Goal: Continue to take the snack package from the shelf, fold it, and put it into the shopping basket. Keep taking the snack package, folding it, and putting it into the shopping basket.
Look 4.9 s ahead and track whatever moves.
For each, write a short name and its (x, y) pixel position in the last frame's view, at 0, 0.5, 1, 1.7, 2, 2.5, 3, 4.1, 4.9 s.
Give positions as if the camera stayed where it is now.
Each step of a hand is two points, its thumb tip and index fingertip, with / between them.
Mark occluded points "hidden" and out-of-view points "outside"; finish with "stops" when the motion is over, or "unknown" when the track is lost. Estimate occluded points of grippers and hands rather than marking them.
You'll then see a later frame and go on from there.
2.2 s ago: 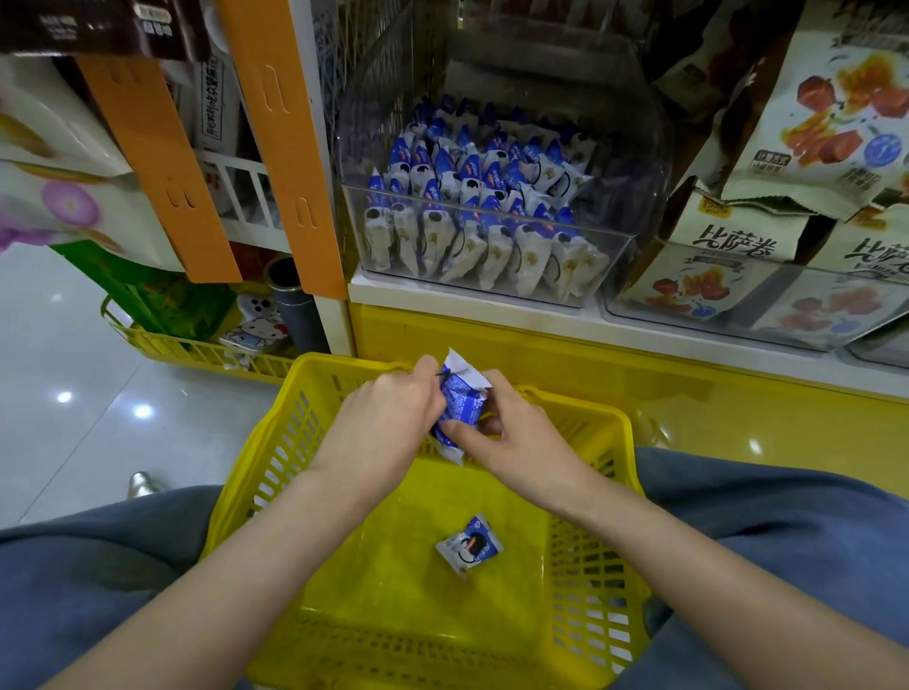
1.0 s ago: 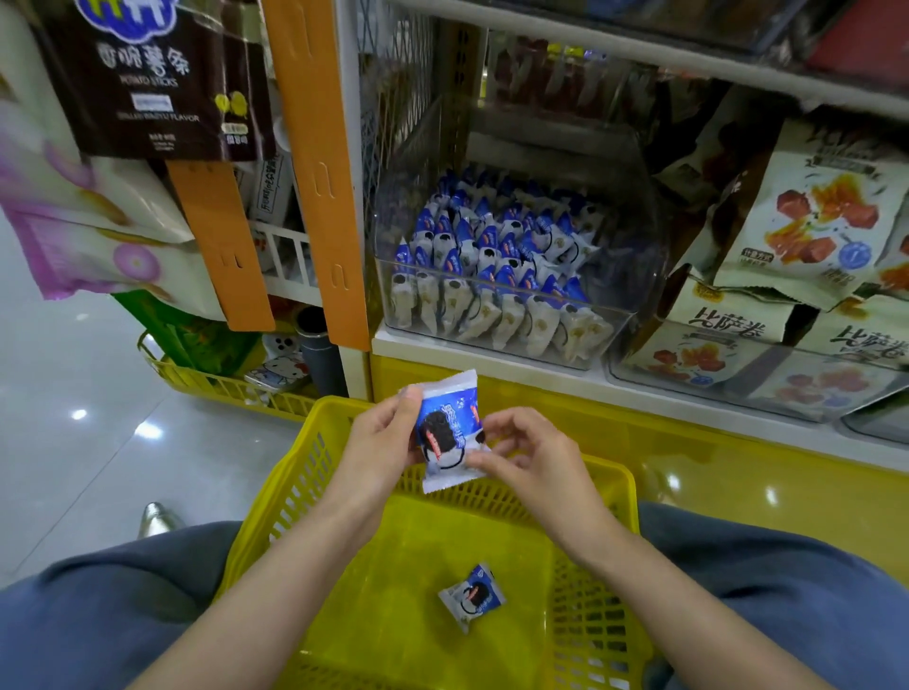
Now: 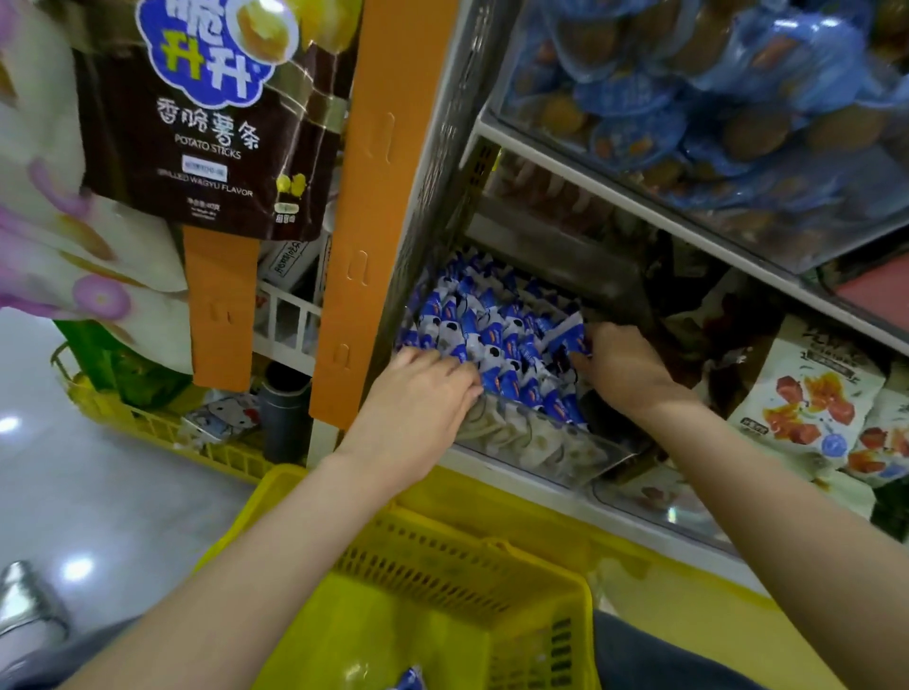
blue and white cookie packet: (567, 339) (556, 358) hidden hidden hidden hidden hidden hidden hidden
blue and white cookie packet: hidden hidden hidden (457, 267) (500, 278) (448, 507) (483, 552) (501, 653) (399, 662)
left hand: (479, 381)/(475, 385) (477, 379)/(469, 384) (454, 384)/(457, 383) (456, 384)/(458, 386) (463, 382)/(475, 361) (444, 475)/(471, 467) (473, 538)/(451, 464) (484, 610)/(486, 588) (390, 680)/(371, 656)
right hand: (575, 353)/(585, 343) (548, 364)/(551, 369) (458, 274)/(455, 267) (459, 264)/(461, 265) (508, 282)/(514, 264) (436, 522)/(450, 468) (472, 511)/(452, 518) (505, 588)/(501, 612) (587, 629)/(592, 599)

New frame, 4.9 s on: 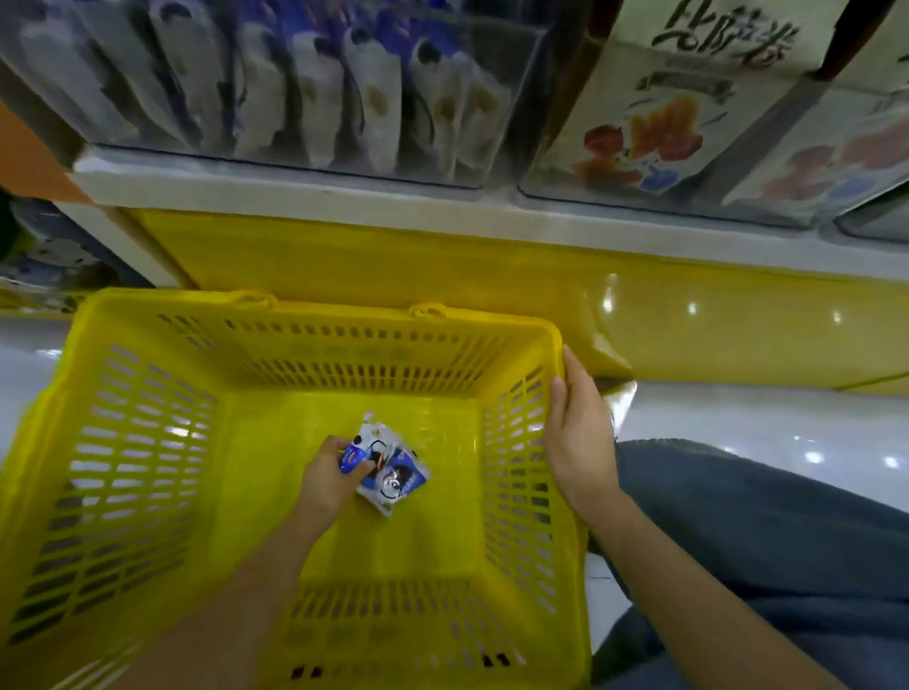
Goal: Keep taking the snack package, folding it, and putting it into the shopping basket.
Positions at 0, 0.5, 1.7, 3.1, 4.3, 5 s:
blue and white cookie packet: hidden hidden outside (160, 315) (178, 316) (201, 302)
left hand: (369, 464)/(349, 449) (369, 451)/(351, 435) outside (164, 291)/(172, 258) (71, 266)/(104, 275) (160, 284)/(178, 307)
right hand: (554, 372)/(562, 340) (532, 380)/(561, 342) outside (163, 260)/(145, 260) (207, 358)/(233, 330) (198, 255)/(221, 257)

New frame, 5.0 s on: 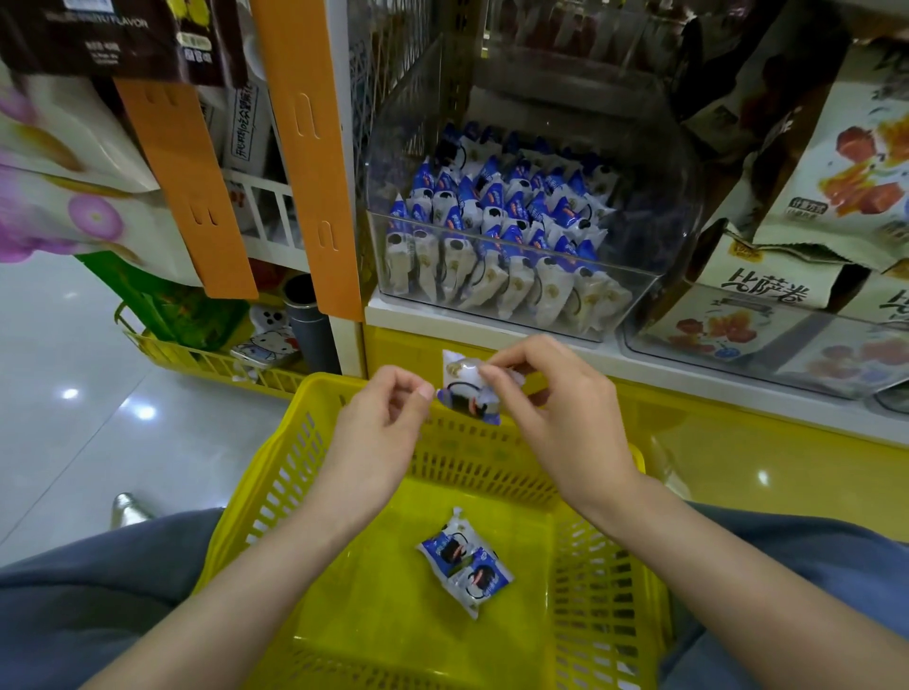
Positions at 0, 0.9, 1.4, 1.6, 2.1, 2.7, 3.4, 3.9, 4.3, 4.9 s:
blue and white cookie packet: (472, 388) (467, 390) (460, 412) (455, 412) (466, 406) (470, 410) (477, 391) (458, 391) (475, 432) (463, 385)
left hand: (431, 376)/(440, 390) (482, 403)/(463, 365) (446, 397)/(453, 381) (438, 389)/(441, 398) (448, 392)/(457, 408) (447, 385)/(469, 386) (492, 412)/(473, 392) (433, 364)/(437, 383) (465, 385)/(469, 401) (458, 372)/(455, 356)
right hand: (481, 365)/(484, 367) (474, 376)/(473, 385) (439, 410)/(454, 381) (436, 413)/(448, 385) (451, 396)/(464, 369) (429, 445)/(468, 374) (509, 348)/(506, 363) (466, 416)/(481, 349) (465, 397)/(469, 393) (468, 398)/(466, 372)

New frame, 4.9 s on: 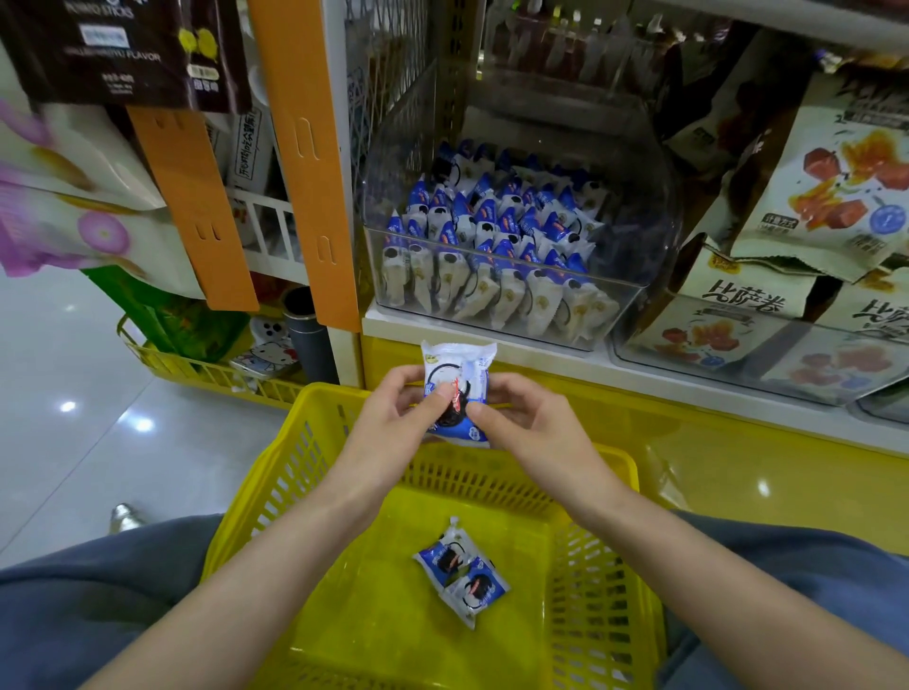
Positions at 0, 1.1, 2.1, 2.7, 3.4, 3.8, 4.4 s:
blue and white cookie packet: (456, 393) (352, 235) (390, 255) (371, 301) (451, 152) (442, 170) hidden
blue and white cookie packet: hidden (485, 179) (450, 202) (409, 293) (351, 244) (359, 246) (408, 301)
left hand: (451, 380)/(448, 365) (350, 213)/(347, 194) (375, 252)/(401, 243) (395, 277)/(418, 278) (348, 229)/(345, 207) (354, 229)/(353, 211) (400, 276)/(406, 260)
right hand: (460, 405)/(458, 380) (476, 172)/(491, 189) (458, 196)/(464, 179) (410, 287)/(397, 261) (453, 147)/(464, 172) (425, 171)/(454, 169) (440, 206)/(432, 189)

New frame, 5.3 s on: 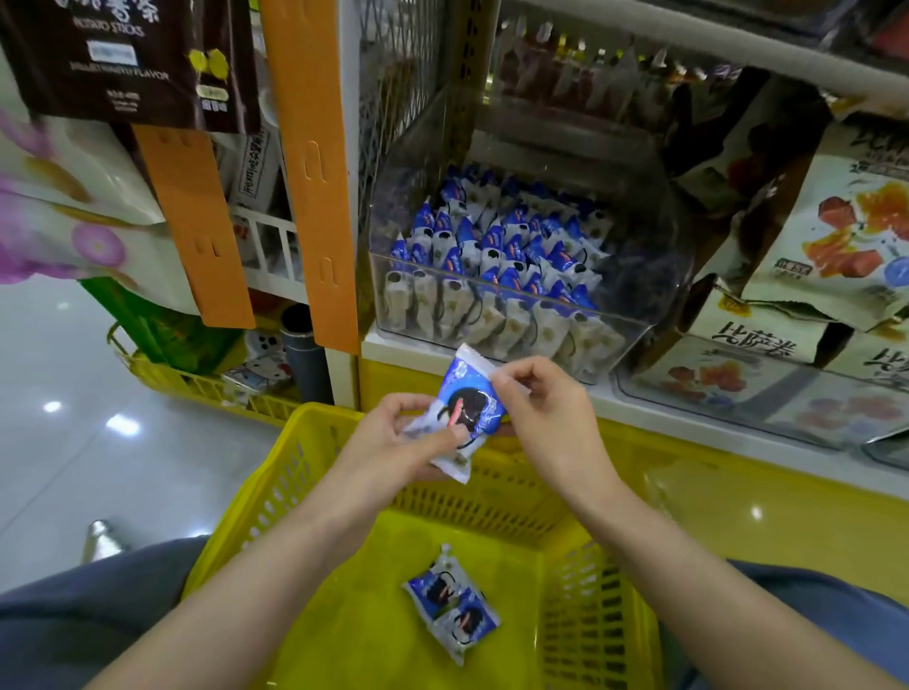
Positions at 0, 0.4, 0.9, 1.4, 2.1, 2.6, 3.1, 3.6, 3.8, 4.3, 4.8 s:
blue and white cookie packet: (462, 411) (417, 433) (416, 475) (437, 458) (400, 443) (410, 439) (403, 411) (446, 433) (433, 430) (426, 454) (429, 418)
left hand: (464, 420)/(446, 400) (381, 397)/(392, 410) (418, 420)/(418, 445) (428, 443)/(437, 425) (398, 413)/(408, 413) (425, 416)/(407, 402) (413, 382)/(428, 405) (440, 398)/(447, 396) (431, 400)/(434, 390) (422, 398)/(429, 417) (424, 409)/(403, 395)
right hand: (493, 372)/(492, 382) (429, 479)/(437, 444) (411, 437)/(419, 438) (450, 402)/(451, 418) (415, 435)/(405, 414) (431, 425)/(423, 426) (389, 454)/(399, 395) (442, 399)/(443, 392) (438, 403)/(439, 399) (432, 420)/(433, 423) (424, 427)/(437, 398)

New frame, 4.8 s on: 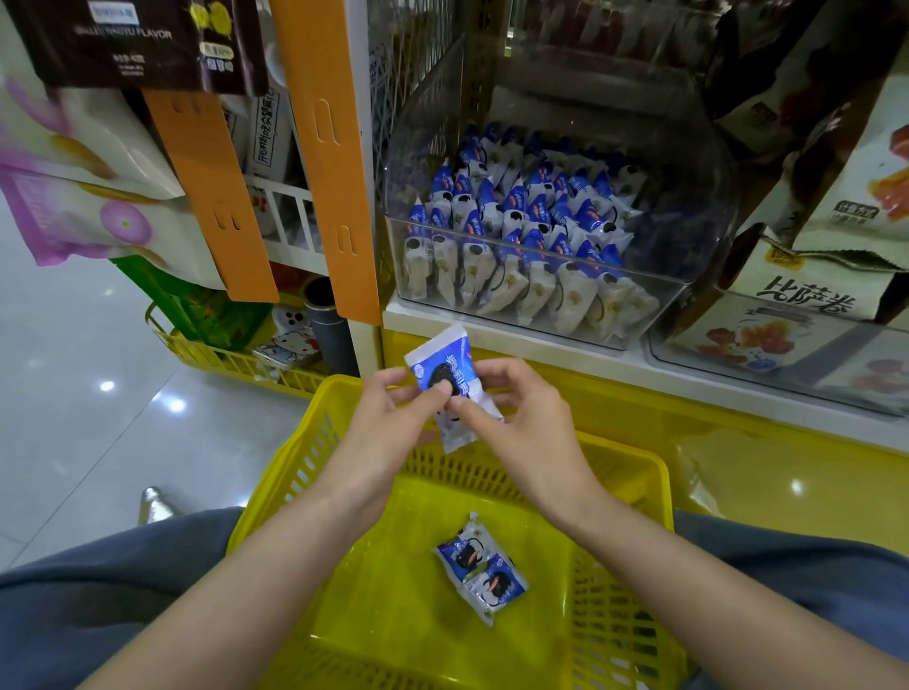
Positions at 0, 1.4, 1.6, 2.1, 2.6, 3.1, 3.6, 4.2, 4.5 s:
blue and white cookie packet: (452, 387) (402, 277) (397, 236) (406, 218) (434, 247) (437, 268) (411, 303) (399, 274) (520, 109)
blue and white cookie packet: hidden hidden hidden hidden (535, 151) (503, 194) (454, 277) (360, 296) (378, 262)
left hand: (446, 378)/(425, 364) (421, 248)/(416, 232) (408, 215)/(419, 200) (414, 197)/(420, 176) (449, 235)/(443, 198) (426, 276)/(445, 268) (405, 282)/(426, 257) (348, 225)/(381, 243) (361, 240)/(376, 234)
right hand: (446, 395)/(459, 366) (443, 246)/(452, 198) (522, 141)/(533, 130) (505, 173)/(524, 177) (535, 150)/(550, 149) (514, 200)/(519, 156) (452, 264)/(443, 257) (410, 277)/(416, 247) (527, 101)/(541, 102)

